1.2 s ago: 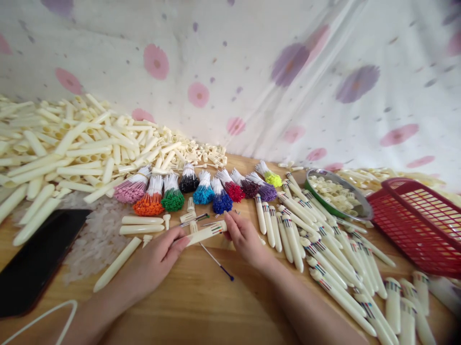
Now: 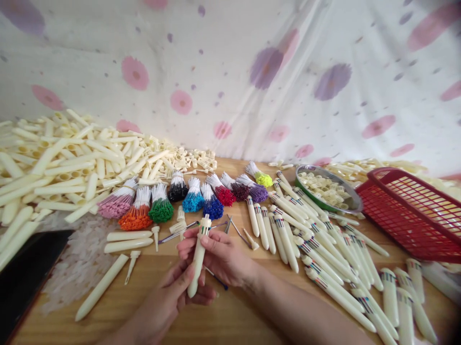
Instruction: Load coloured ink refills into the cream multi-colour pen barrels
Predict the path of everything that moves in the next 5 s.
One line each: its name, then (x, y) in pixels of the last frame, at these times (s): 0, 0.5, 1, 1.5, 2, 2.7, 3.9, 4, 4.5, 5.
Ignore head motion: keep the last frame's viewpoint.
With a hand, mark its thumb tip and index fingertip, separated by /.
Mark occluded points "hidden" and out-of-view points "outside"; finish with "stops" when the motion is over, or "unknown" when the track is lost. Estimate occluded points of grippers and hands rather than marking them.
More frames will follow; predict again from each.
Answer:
cream multi-colour pen with coloured sliders: (199, 256) (206, 262) (201, 256) (202, 258) (205, 262) (211, 268) (204, 265) stops
left hand: (198, 265)/(205, 264) (206, 269)/(209, 272) (206, 270)/(209, 285) (206, 272)/(212, 287) (207, 274)/(213, 288) (211, 278)/(215, 293) (210, 277)/(211, 287) (209, 278)/(211, 291) (210, 280)/(214, 291) (208, 279)/(211, 285)
right hand: (202, 235)/(186, 236) (215, 215)/(205, 235) (211, 221)/(196, 224) (207, 235)/(199, 216) (212, 230)/(199, 217) (216, 222)/(197, 228) (216, 226)/(198, 220) (211, 232)/(200, 219) (210, 234)/(201, 216) (207, 237)/(197, 220)

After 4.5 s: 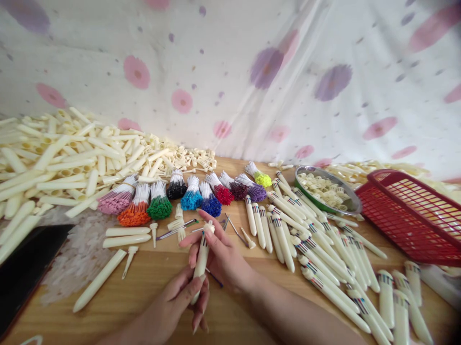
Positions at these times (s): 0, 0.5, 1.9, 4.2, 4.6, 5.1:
cream multi-colour pen with coloured sliders: (201, 264) (198, 262) (188, 267) hidden hidden hidden
left hand: (205, 275)/(209, 287) (203, 274)/(206, 281) (185, 263)/(187, 292) (98, 215)/(97, 199) (93, 182)/(99, 174) (96, 186)/(82, 187)
right hand: (205, 230)/(198, 213) (202, 233)/(194, 217) (208, 233)/(214, 247) (179, 220)/(184, 233) (165, 228)/(166, 229) (139, 235)/(144, 211)

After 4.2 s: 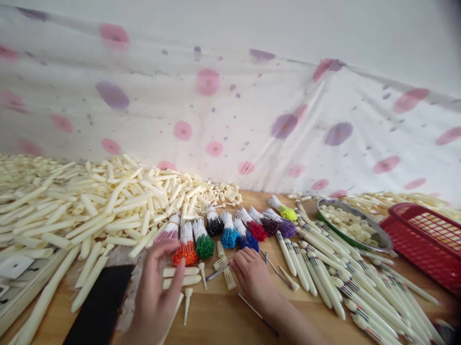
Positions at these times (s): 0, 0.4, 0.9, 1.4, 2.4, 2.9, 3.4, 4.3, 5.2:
empty cream slotted pen barrel: hidden hidden (164, 234) (183, 309) (159, 303) (173, 295) (167, 300) (208, 319) (211, 323)
left hand: (171, 256)/(166, 241) (151, 221)/(154, 213) (170, 229)/(157, 230) (190, 285)/(195, 295) (164, 268)/(170, 292) (188, 287)/(185, 300) (170, 274)/(179, 282) (206, 323)/(214, 305) (211, 318)/(219, 326)
right hand: (230, 259)/(234, 273) (215, 267)/(216, 268) (203, 276)/(204, 252) (190, 285)/(196, 286) (168, 244)/(167, 240) (191, 272)/(180, 260) (205, 198)/(206, 193) (224, 312)/(217, 309) (221, 305)/(226, 312)

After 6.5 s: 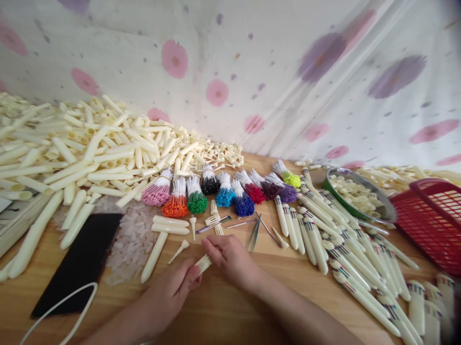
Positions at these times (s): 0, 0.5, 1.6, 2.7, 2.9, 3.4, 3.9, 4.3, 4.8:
empty cream slotted pen barrel: (198, 269) (199, 262) (200, 264) (207, 251) (210, 257) (212, 268) (205, 282) (197, 254) (180, 249)
left hand: (199, 266)/(201, 281) (201, 262)/(202, 271) (207, 246)/(208, 274) (216, 254)/(213, 253) (217, 248)/(212, 267) (220, 255)/(213, 277) (218, 264)/(219, 282) (205, 249)/(199, 264) (185, 248)/(187, 245)
right hand: (203, 242)/(217, 258) (205, 234)/(213, 252) (213, 231)/(225, 245) (217, 224)/(227, 241) (217, 227)/(229, 242) (220, 231)/(231, 244) (217, 240)/(227, 252) (198, 226)/(210, 239) (176, 223)/(188, 238)

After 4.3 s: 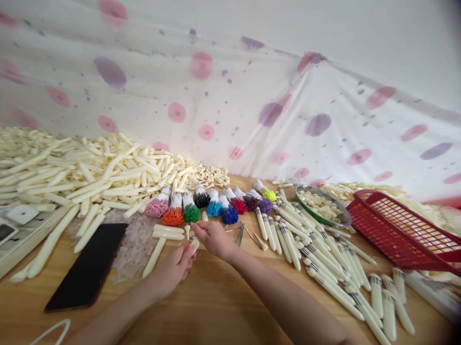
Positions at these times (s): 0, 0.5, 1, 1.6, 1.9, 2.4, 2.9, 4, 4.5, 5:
empty cream slotted pen barrel: (192, 249) (178, 247) (160, 240) (147, 239) (146, 229) (149, 229) (150, 230) (154, 226) (154, 228) (151, 216)
bundle of pink ink refills: (158, 205) (158, 205) (158, 205) (150, 215) (155, 209) (158, 201) (162, 200) (164, 201) stops
left hand: (198, 244)/(193, 259) (182, 246)/(184, 245) (168, 236)/(165, 249) (147, 222)/(154, 235) (139, 214)/(149, 214) (144, 213)/(155, 208) (147, 216)/(153, 213) (153, 206)/(166, 204) (155, 208)/(165, 208) unknown
right hand: (193, 226)/(202, 238) (176, 225)/(184, 238) (149, 206)/(147, 208) (143, 207)/(143, 207) (150, 202)/(151, 202) (154, 210)/(154, 211) (156, 228)/(156, 226) (171, 207)/(172, 208) (181, 209)/(179, 207) (185, 220)/(187, 229)

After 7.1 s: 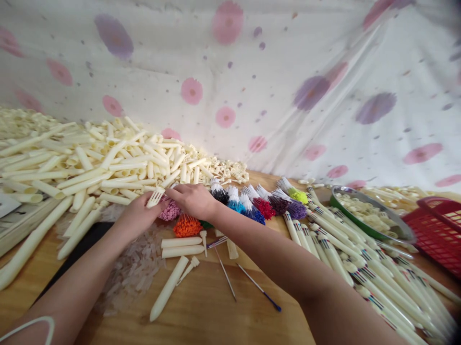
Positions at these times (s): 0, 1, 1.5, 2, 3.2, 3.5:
empty cream slotted pen barrel: (153, 200) (155, 200) hidden hidden (219, 276) (215, 274)
pink ink refill: hidden hidden (203, 215) (252, 239) (252, 254) (238, 254)
bundle of pink ink refills: (170, 207) (171, 197) (172, 201) (173, 206) stops
right hand: (176, 198)/(168, 193) (170, 215)/(166, 219) (214, 196)/(217, 193) (277, 218)/(280, 221) (240, 257)/(245, 259) (238, 258)/(242, 256)

